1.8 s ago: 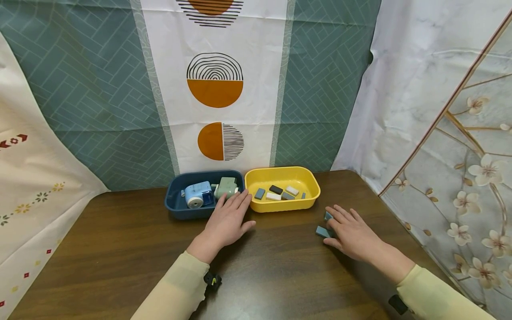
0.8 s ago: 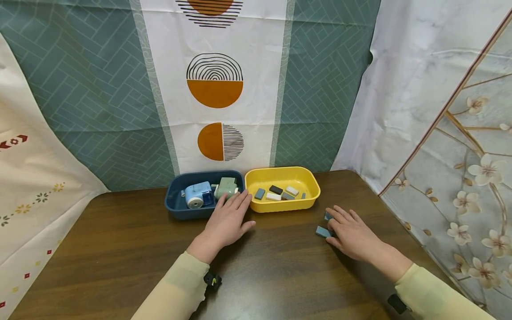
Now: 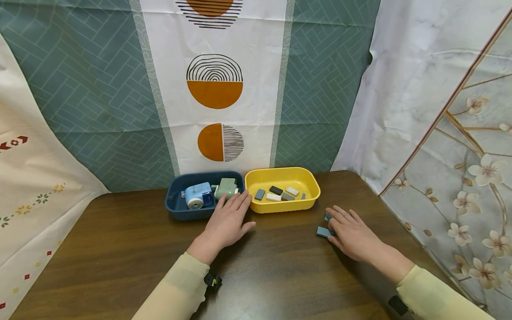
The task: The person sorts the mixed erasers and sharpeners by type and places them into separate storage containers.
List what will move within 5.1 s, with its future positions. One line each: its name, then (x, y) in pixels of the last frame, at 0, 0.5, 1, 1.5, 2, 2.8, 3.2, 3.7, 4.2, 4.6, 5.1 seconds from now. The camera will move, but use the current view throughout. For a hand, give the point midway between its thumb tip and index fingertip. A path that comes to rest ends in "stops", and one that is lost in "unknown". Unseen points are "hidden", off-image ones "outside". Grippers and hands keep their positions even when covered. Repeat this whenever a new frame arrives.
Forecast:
blue-gray rectangular eraser: (323, 232) (324, 227) (324, 220) (324, 213) (321, 207) (312, 195) (307, 191) (300, 188) (296, 187) stops
right hand: (329, 237) (329, 232) (330, 225) (329, 219) (327, 213) (317, 200) (311, 196) (304, 193) (301, 192) stops

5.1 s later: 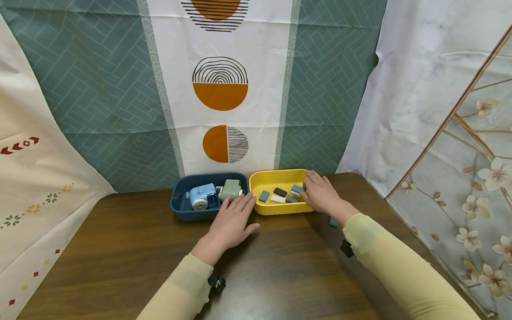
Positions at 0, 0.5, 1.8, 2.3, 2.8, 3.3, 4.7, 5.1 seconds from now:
right hand: (301, 193) (301, 193) (297, 186) (298, 184) (301, 185) (309, 189) (328, 202) (329, 207)

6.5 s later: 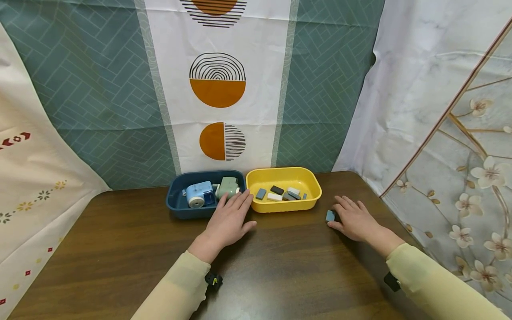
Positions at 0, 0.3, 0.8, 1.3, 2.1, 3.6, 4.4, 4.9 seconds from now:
blue-gray rectangular eraser: (330, 216) (330, 216) (331, 215) (332, 212) (332, 203) (325, 194) (316, 193) (309, 188)
right hand: (328, 217) (329, 217) (330, 217) (331, 213) (331, 205) (323, 197) (316, 195) (309, 191)

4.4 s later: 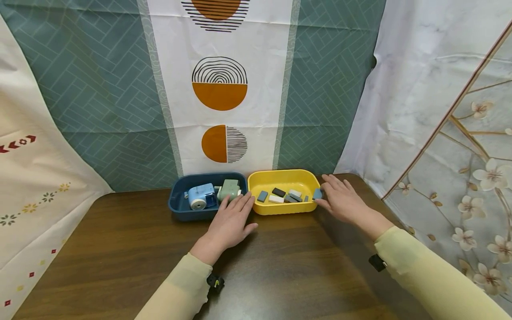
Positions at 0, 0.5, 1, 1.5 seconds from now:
blue-gray rectangular eraser: (318, 195) (310, 190) (303, 190) (299, 189)
right hand: (317, 197) (310, 193) (302, 193) (299, 191)

